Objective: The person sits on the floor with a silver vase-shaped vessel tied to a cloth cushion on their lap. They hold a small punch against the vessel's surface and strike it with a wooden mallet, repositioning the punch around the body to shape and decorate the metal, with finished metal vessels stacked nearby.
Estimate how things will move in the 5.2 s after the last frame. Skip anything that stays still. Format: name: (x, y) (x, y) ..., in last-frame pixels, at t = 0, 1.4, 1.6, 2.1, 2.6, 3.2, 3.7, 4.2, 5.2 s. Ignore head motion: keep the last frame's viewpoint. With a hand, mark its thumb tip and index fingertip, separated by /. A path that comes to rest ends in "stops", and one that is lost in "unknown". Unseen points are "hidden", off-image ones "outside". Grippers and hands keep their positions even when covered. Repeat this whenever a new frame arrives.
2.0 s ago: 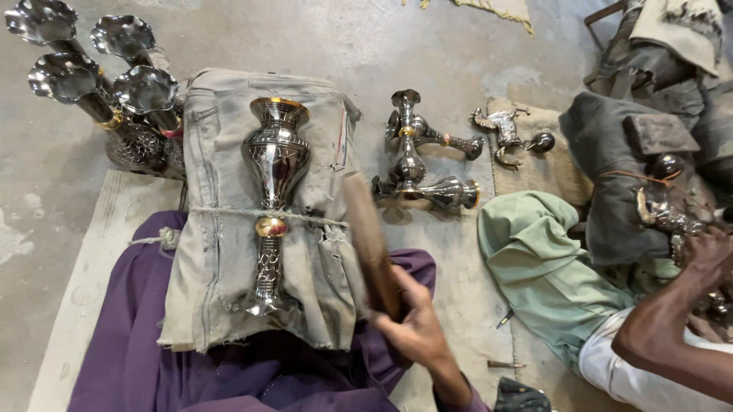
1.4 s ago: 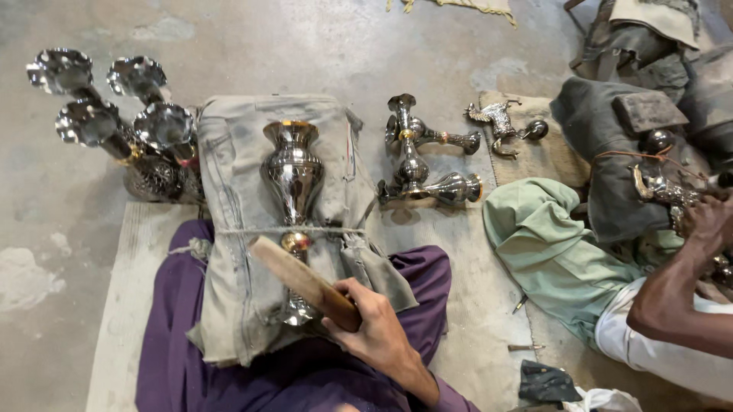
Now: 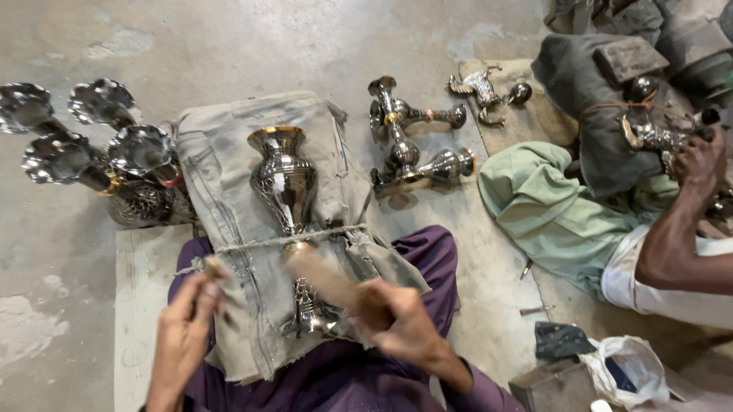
flat wooden mallet stick: (349, 294) (365, 163) (367, 162) (355, 134) (316, 130) (326, 139) (363, 136) (273, 132) (293, 129)
small punch tool: (218, 288) (280, 188) (280, 187) (282, 186) (260, 193) (256, 197) (246, 202) (249, 199) (261, 195)
left hand: (219, 292)/(229, 280) (284, 206)/(270, 172) (286, 205)/(270, 170) (288, 206)/(273, 170) (281, 208)/(249, 180) (282, 210)/(243, 188) (272, 206)/(229, 190) (277, 205)/(236, 191) (285, 205)/(247, 184)
right hand: (353, 321)/(357, 296) (405, 195)/(391, 148) (416, 187)/(387, 142) (406, 150)/(363, 104) (367, 141)/(320, 99) (349, 133)/(300, 107) (374, 133)/(334, 110) (323, 120)/(265, 94) (350, 127)/(310, 94)

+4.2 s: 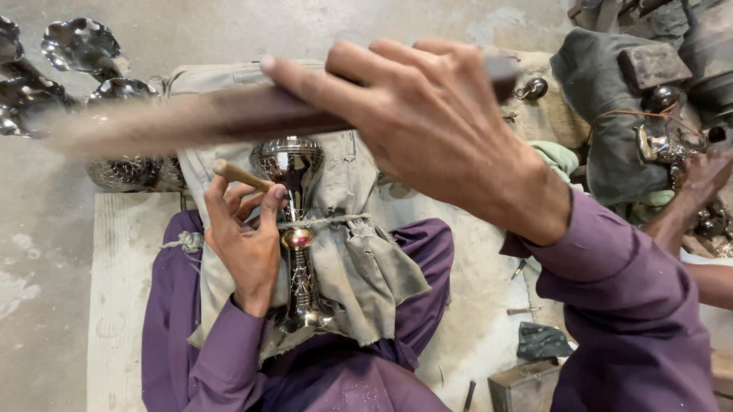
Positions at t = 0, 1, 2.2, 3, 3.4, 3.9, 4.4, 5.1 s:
flat wooden mallet stick: (292, 109) (313, 106) (390, 139) (427, 195) (411, 221) (474, 258) (412, 269) (428, 273)
small punch tool: (249, 179) (263, 176) (318, 172) (343, 186) (345, 194) (356, 181) (363, 196) (361, 198)
left hand: (280, 189)/(235, 168) (288, 189)/(248, 162) (314, 190)/(314, 152) (333, 203)/(355, 164) (322, 202)/(358, 171) (344, 197)/(369, 162) (343, 195)/(372, 182) (342, 197)/(372, 185)
right hand: (353, 100)/(288, 61) (379, 111)/(339, 66) (429, 156)/(417, 114) (434, 224)/(444, 191) (426, 249)/(433, 222) (429, 295)/(439, 272) (387, 320)/(398, 290) (390, 317)/(411, 281)

